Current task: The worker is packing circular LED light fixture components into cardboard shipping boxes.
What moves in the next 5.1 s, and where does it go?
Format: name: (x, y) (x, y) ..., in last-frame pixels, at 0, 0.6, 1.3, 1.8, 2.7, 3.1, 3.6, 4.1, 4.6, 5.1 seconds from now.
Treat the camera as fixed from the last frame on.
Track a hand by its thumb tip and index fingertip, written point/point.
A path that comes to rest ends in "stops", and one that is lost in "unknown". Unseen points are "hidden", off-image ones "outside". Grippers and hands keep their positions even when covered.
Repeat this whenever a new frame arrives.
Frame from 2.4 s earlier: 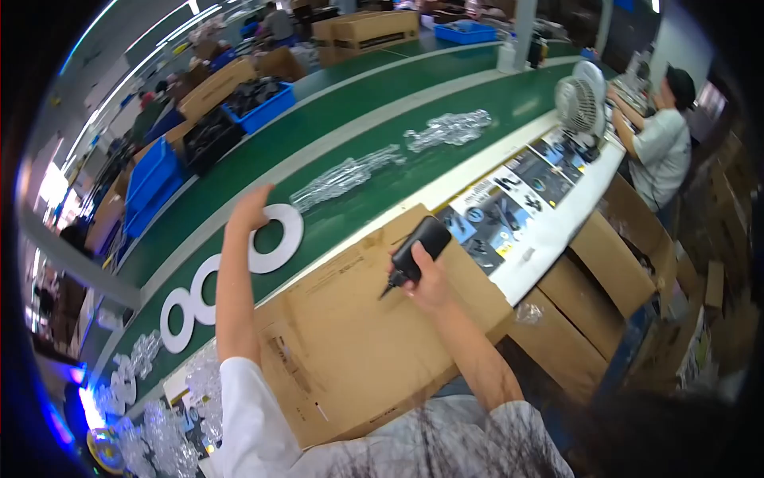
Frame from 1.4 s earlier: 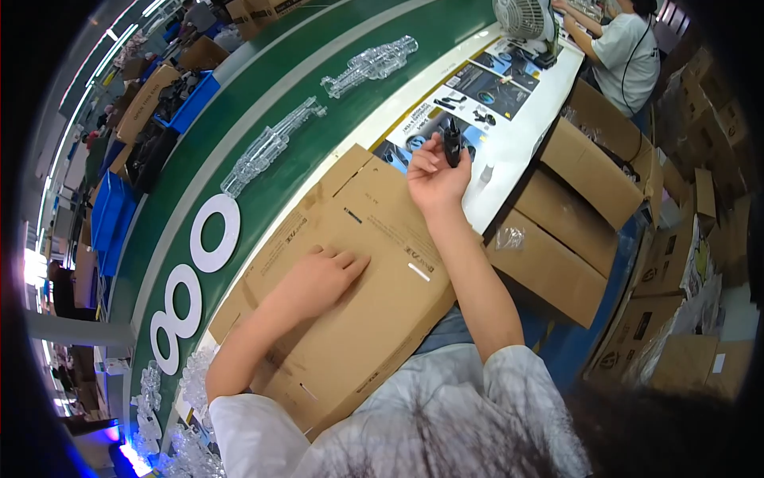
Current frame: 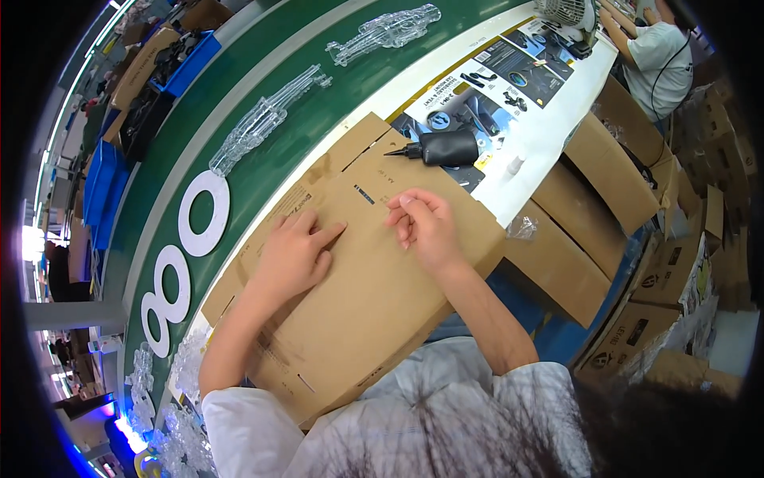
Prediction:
left hand: (322, 253)/(339, 231) (322, 237)/(333, 207) (345, 268)/(356, 251) (336, 239)/(346, 227) (338, 267)/(356, 245) (326, 249)/(333, 228) (333, 260)/(342, 244) (332, 228)/(343, 215) (330, 214)/(343, 211) (323, 216)/(336, 204)
right hand: (405, 197)/(390, 207) (393, 202)/(381, 213) (398, 204)/(387, 214) (395, 206)/(385, 216) (389, 206)/(381, 214) (389, 209)/(380, 218) (387, 212)/(379, 220) (384, 220)/(376, 224) stops

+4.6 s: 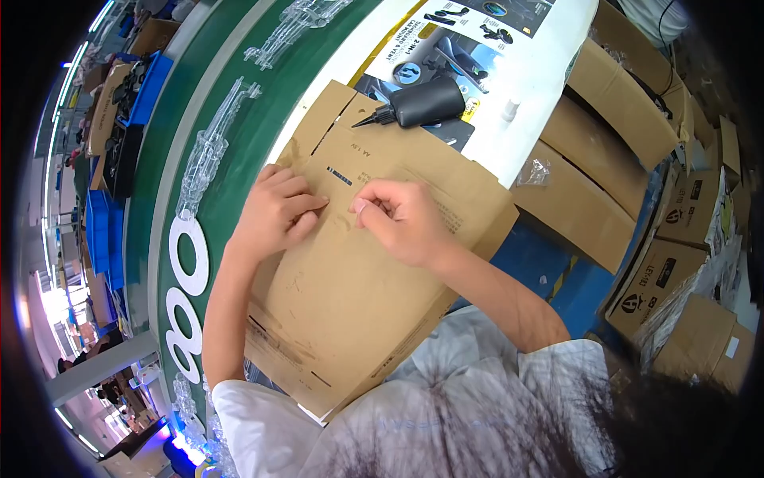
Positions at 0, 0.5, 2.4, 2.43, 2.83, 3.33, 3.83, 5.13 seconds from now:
left hand: (306, 211)/(319, 204) (300, 214)/(309, 198) (310, 181)/(308, 181) (317, 183)/(316, 183) (334, 185)/(335, 177) (469, 240)/(507, 216) unknown
right hand: (360, 206)/(359, 215) (360, 205)/(359, 214) (367, 192)/(359, 203) (369, 190)/(360, 202) (483, 177)/(461, 181) (505, 222)/(512, 206) (509, 225)/(519, 227) (507, 232)/(517, 236)

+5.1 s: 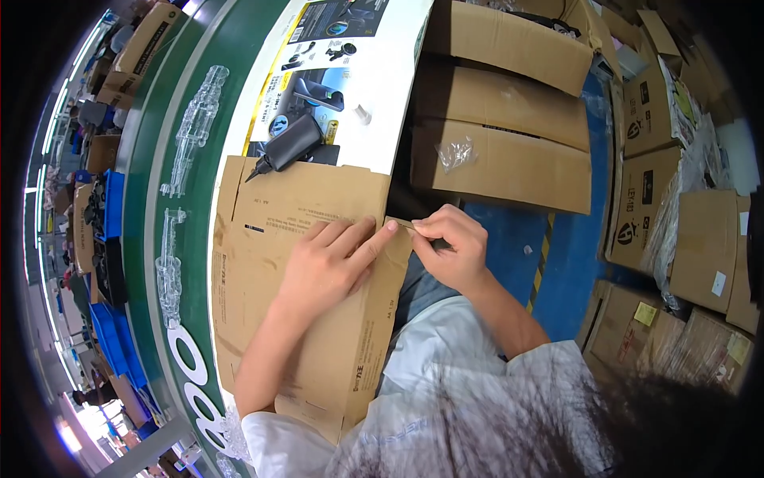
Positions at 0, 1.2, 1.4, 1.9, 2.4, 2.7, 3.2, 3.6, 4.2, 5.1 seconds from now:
cardboard box of white rings: (501, 134) (501, 134) (501, 134) (504, 137) (502, 129) (495, 144) (507, 150) (510, 158) (514, 153) (504, 186)
left hand: (361, 262)/(393, 221) (373, 257)/(373, 242) (373, 247)/(366, 241) (502, 205)/(497, 203) (502, 196)/(500, 192) (527, 209)/(521, 203) (487, 215)/(479, 195) (492, 197)/(487, 187) (488, 191)/(481, 181) (464, 236)/(461, 226)
right hand: (417, 228)/(424, 229) (440, 203)/(449, 178) (465, 222)/(464, 209) (510, 162)/(517, 149) (536, 145)/(544, 134) (540, 237)/(542, 219) (503, 254)/(512, 228) (532, 215)/(547, 197) (521, 212)/(528, 208) (487, 256)/(492, 247)

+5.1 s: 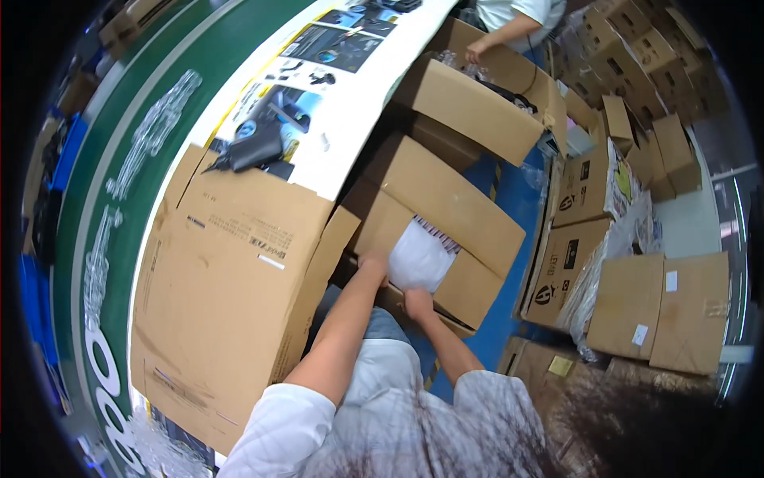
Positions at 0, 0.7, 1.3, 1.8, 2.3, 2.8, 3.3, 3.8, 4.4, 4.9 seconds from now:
cardboard box of white rings: (427, 239) (423, 236) (428, 230) (423, 241) (423, 241) (425, 232) (400, 226) (400, 236) (411, 235) (423, 243)
left hand: (382, 281)/(381, 272) (372, 293)/(368, 288) (371, 292)/(371, 292) (380, 286)/(379, 284) (384, 271)/(383, 270) (372, 259)/(362, 253) (333, 269)/(325, 261) (351, 271)/(341, 264) (346, 245)/(336, 235) (351, 242)/(339, 232)
right hand: (402, 304)/(408, 296) (447, 245)/(435, 243) (470, 178)/(484, 157) (444, 179)/(452, 185) (440, 191)/(454, 182) (441, 196)/(453, 184) (445, 193)/(452, 180) (451, 196)/(458, 177) (486, 260)/(483, 242) (496, 288)/(495, 291)

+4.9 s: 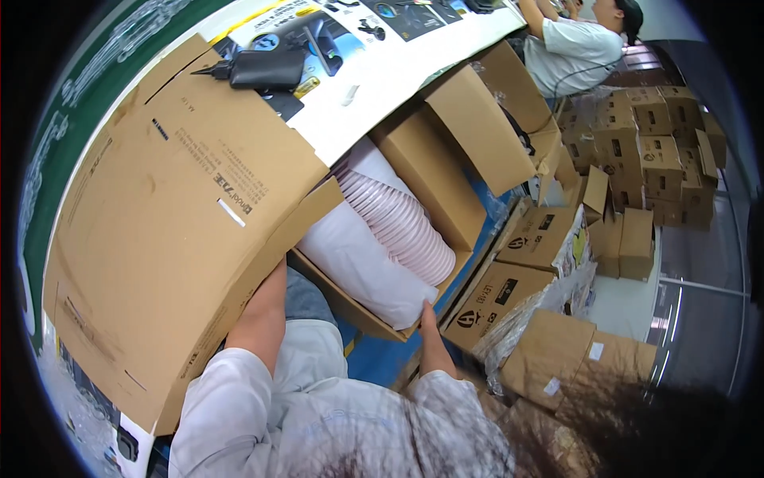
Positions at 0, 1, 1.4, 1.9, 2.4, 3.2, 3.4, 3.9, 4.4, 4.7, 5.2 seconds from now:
cardboard box of white rings: (380, 233) (356, 223) (355, 226) (364, 227) (377, 201) (366, 214) (378, 215) (392, 211) (379, 197) (385, 198) (379, 203)
white foam wrapping sheet: (363, 268) (363, 268) (363, 268) (363, 268) (363, 268) (363, 268) (363, 268) (384, 225) (413, 234) (424, 261) (406, 296)
left hand: (310, 207)/(301, 191) (405, 175)/(422, 162) (392, 167)/(398, 151) (395, 165)/(395, 158) (344, 185)/(325, 175) (298, 172)/(285, 162) (318, 170)/(306, 159) (367, 210)/(374, 198) (428, 261)/(434, 247) (421, 271)/(415, 255) (406, 304)/(414, 290)
right hand: (428, 299)/(425, 301) (403, 304)/(395, 312) (402, 308)/(393, 317) (407, 299)/(397, 313) (445, 261)/(438, 272) (435, 282)/(433, 277) (417, 291)/(415, 289) (404, 288)/(425, 293) (411, 252)/(425, 247) (423, 278)/(425, 264) (406, 299)/(404, 286)

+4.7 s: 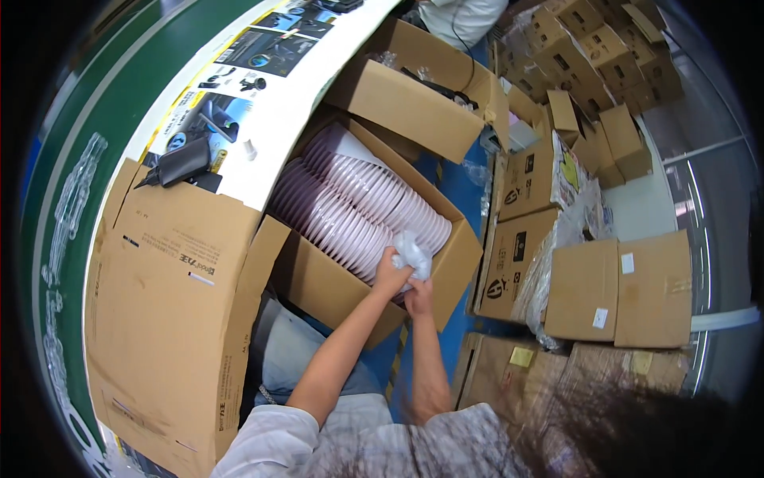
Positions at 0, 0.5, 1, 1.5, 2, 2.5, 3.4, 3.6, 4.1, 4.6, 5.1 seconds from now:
white foam wrapping sheet: (411, 255) (423, 292) (432, 299) (421, 333) (413, 357) (423, 335) hidden hidden hidden hidden hidden
left hand: (415, 265)/(404, 253) (414, 301)/(417, 285) (404, 306)/(408, 298) (419, 319)/(409, 311) (394, 300)/(394, 289) (373, 293)/(373, 283) (356, 289)/(351, 278) (357, 278)/(352, 269) (341, 216)/(327, 200) (271, 171)/(268, 160) (258, 189)/(256, 191)
right hand: (420, 271)/(418, 257) (417, 297)/(409, 286) (414, 291)/(398, 280) (417, 310)/(397, 297) (418, 336)/(404, 349) (412, 319)/(403, 322) (398, 298)/(421, 285) (405, 297)/(423, 288) (399, 295)/(416, 286) stops

